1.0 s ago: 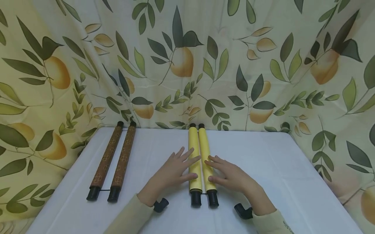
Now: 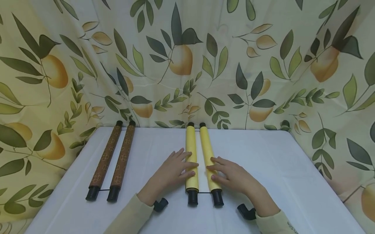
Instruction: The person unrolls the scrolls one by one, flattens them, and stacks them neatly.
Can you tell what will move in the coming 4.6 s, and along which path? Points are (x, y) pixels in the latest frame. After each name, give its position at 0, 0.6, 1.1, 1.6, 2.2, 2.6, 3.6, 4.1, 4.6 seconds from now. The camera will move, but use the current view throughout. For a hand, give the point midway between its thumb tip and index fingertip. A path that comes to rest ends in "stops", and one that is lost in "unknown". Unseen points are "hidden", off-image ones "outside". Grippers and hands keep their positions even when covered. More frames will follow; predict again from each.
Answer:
left hand: (203, 168) (202, 168) (201, 168) (199, 169) (196, 168) (196, 167) (193, 163) (190, 164) (188, 162)
right hand: (215, 173) (218, 173) (220, 174) (220, 174) (223, 174) (223, 172) (226, 172) (228, 173) (230, 171)

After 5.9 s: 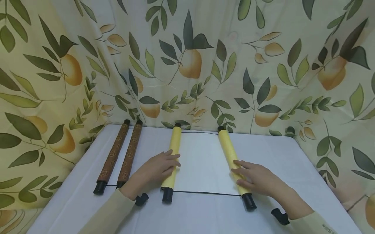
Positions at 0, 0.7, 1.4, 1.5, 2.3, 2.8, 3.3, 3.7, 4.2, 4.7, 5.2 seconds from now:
left hand: (183, 166) (179, 167) (177, 167) (177, 168) (174, 169) (172, 168) (171, 167) (169, 167) (165, 166) (161, 165) (157, 166)
right hand: (240, 177) (244, 178) (249, 178) (250, 178) (252, 182) (252, 181) (255, 176) (257, 176) (260, 176) (263, 177) (265, 178)

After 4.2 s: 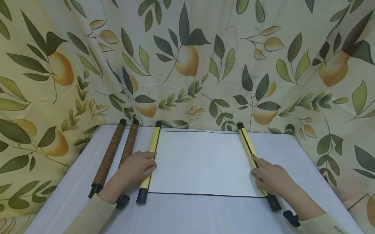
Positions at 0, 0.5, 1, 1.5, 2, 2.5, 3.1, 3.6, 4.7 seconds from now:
brown patterned scroll with black ends: (120, 155) (120, 155) (120, 155) (120, 155) (120, 155) (120, 155) (120, 155) (119, 155) (112, 157)
left hand: (163, 167) (159, 166) (154, 168) (151, 167) (152, 170) (146, 173) (113, 165) (113, 164) (113, 159)
right hand: (260, 176) (263, 176) (265, 178) (269, 177) (271, 177) (263, 176) (205, 167) (145, 167) (117, 158)

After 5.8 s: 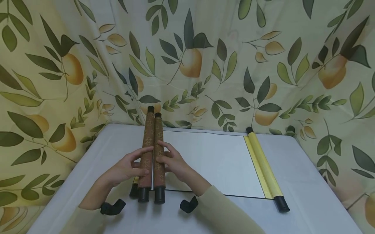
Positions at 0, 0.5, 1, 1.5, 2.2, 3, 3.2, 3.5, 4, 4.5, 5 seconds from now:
brown patterned scroll with black ends: (153, 151) (178, 152) (190, 150) (191, 157) (192, 156) stops
left hand: (158, 159) (183, 158) (196, 149) (197, 149) (195, 148) (195, 147) (195, 147) (195, 146) (194, 146) (194, 145) (192, 143)
right hand: (163, 149) (186, 151) (199, 151) (200, 152) (200, 154) (202, 154) stops

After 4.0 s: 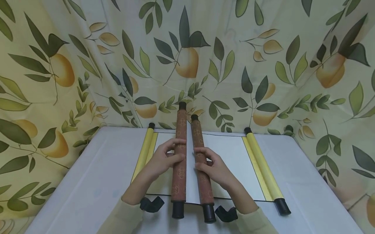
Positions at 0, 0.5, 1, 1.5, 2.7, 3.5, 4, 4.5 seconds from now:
left hand: (192, 149) (192, 148) (189, 146) (187, 146) (184, 142) (182, 142) (181, 141) (179, 140)

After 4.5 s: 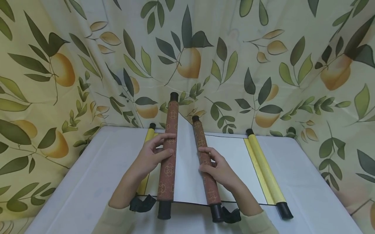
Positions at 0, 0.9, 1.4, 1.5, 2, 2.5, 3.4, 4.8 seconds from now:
left hand: (181, 142) (178, 141) (177, 141) (177, 140) (176, 139) (174, 139) (171, 138) (167, 135)

